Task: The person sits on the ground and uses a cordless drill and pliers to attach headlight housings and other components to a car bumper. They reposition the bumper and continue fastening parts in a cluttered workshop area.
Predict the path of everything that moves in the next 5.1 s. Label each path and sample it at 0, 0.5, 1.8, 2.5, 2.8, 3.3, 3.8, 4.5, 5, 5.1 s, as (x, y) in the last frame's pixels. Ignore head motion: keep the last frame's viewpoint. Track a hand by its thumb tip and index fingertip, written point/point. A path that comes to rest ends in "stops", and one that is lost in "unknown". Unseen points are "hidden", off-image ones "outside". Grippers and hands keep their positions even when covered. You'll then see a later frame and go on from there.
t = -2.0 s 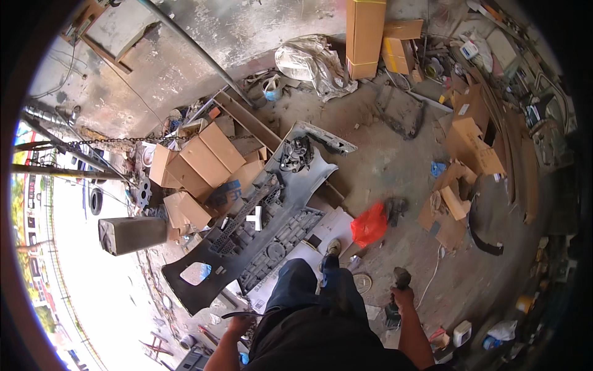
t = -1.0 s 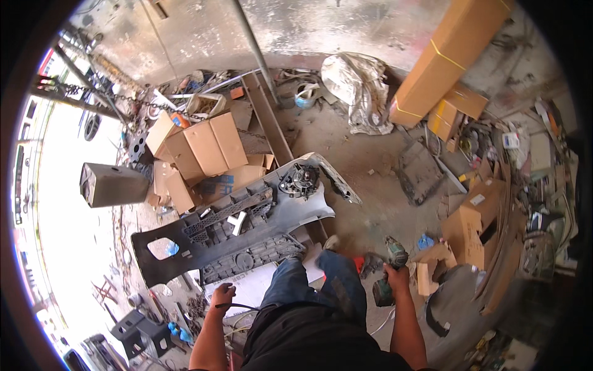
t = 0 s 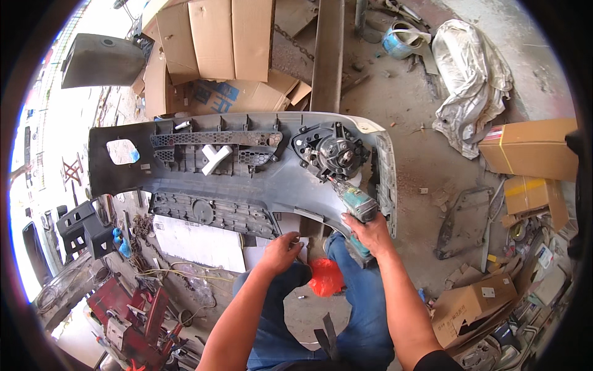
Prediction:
teal cordless drill: (360, 218) (361, 201) (364, 204) (366, 203) (364, 201) (364, 200) (364, 199) (365, 199) (367, 203) (369, 204)
left hand: (301, 244)/(297, 235) (319, 180)/(315, 173) (322, 164)/(321, 170) (322, 164)/(319, 172) (323, 164)/(325, 167) (323, 163)/(325, 165) (323, 163)/(326, 165) (329, 176)/(328, 169) stops
right hand: (346, 217)/(350, 216) (349, 208)/(352, 194) (351, 205)/(356, 205) (353, 202)/(358, 204) (351, 203)/(360, 202) (349, 203)/(357, 202) (350, 202)/(358, 199) (351, 204)/(358, 199) (351, 207)/(360, 202) (353, 207)/(361, 203)

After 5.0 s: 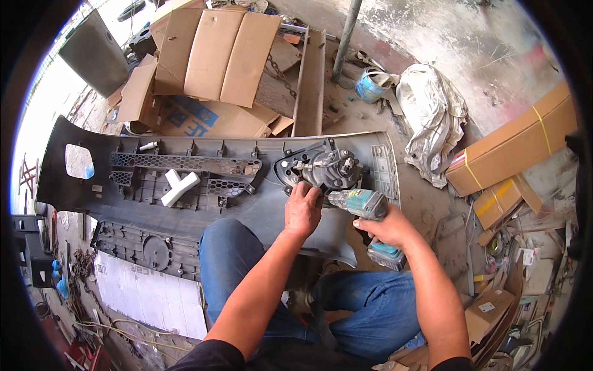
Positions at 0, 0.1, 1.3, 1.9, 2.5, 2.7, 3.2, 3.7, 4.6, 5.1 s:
teal cordless drill: (372, 217) (375, 217) (382, 219) (383, 220) (382, 222) (383, 221) (379, 219) (380, 219) (379, 222) (386, 221)
left hand: (321, 199)/(319, 192) (323, 198)/(320, 193) (317, 202)/(304, 189) (317, 203)/(306, 187) (319, 205)/(308, 187) (318, 205)/(308, 188) (316, 205)/(308, 189) (317, 205)/(309, 193) (335, 205)/(333, 200) (334, 206)/(334, 201)
right hand: (356, 224)/(362, 221) (360, 223)/(365, 220) (367, 222)/(374, 225) (366, 222)/(373, 225) (365, 225)/(372, 226) (365, 224)/(371, 226) (364, 222)/(369, 226) (365, 223)/(369, 223) (364, 228)/(369, 228) (373, 225)/(378, 226)

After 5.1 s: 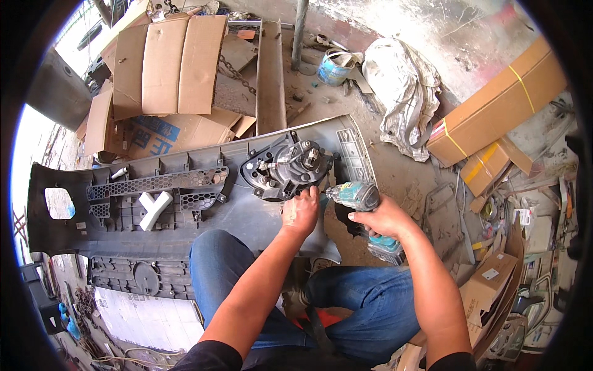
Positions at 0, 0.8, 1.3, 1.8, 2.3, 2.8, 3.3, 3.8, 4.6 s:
teal cordless drill: (366, 210) (369, 209) (372, 209) (304, 204) (298, 200) stops
left hand: (310, 201)/(309, 195) (311, 203)/(312, 197) (307, 197)/(302, 199) (265, 208)/(270, 206) (266, 198)/(265, 190) (267, 197)/(268, 188) (263, 194)/(261, 198) (259, 196)/(259, 200) (259, 187)/(261, 193)
right hand: (351, 217)/(358, 216) (357, 215)/(364, 212) (356, 214)/(360, 209) (285, 214)/(293, 215) (282, 210)/(291, 211) stops

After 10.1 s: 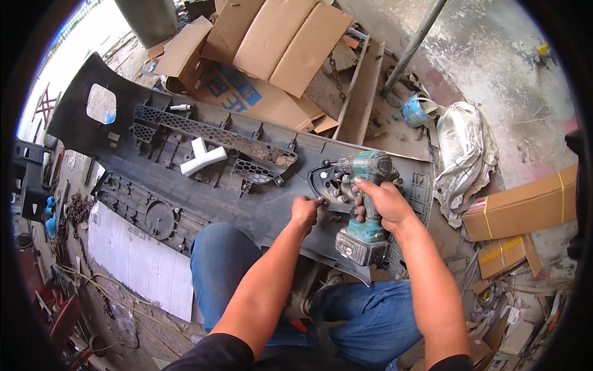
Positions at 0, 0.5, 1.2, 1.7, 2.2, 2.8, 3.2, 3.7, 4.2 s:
teal cordless drill: (366, 195) (353, 190) (351, 189) (349, 190) (350, 185) (351, 186) (350, 187) (353, 188) (427, 195)
black headlight housing: (351, 185) (351, 185) (351, 185) (351, 185) (351, 185) (351, 185) (351, 185) (351, 185) (363, 185)
left hand: (322, 198)/(317, 203) (326, 202)/(320, 208) (327, 203)/(320, 208) (327, 203)/(319, 208) (327, 203)/(320, 208) (327, 205)/(321, 208) (325, 206)/(319, 209) (315, 161)/(311, 157) (365, 182)/(353, 178)
right hand: (357, 179)/(356, 191) (341, 173)/(341, 185) (341, 171)/(342, 185) (333, 178)/(338, 192) (343, 162)/(343, 177) (345, 161)/(344, 177) (346, 163)/(344, 178) (338, 174)/(340, 188) (423, 179)/(416, 190)

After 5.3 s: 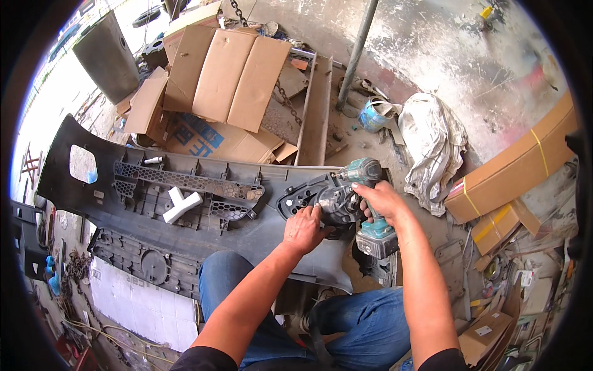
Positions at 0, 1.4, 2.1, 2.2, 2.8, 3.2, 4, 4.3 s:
teal cordless drill: (369, 195) (373, 190) (373, 190) (372, 190) (373, 196) (392, 201) (423, 209) (422, 209)
left hand: (331, 230)/(318, 212) (329, 232)/(318, 214) (328, 228)/(315, 214) (322, 211)/(313, 203) (329, 175)/(329, 171) (332, 167)/(325, 165) (333, 214)/(331, 177) (334, 211)/(339, 177)
right hand: (353, 185)/(357, 200) (357, 181)/(362, 194) (355, 182)/(362, 193) (354, 183)/(360, 194) (355, 186)/(358, 196) (377, 189)/(379, 201) (415, 193)/(412, 206) (413, 193)/(410, 207)

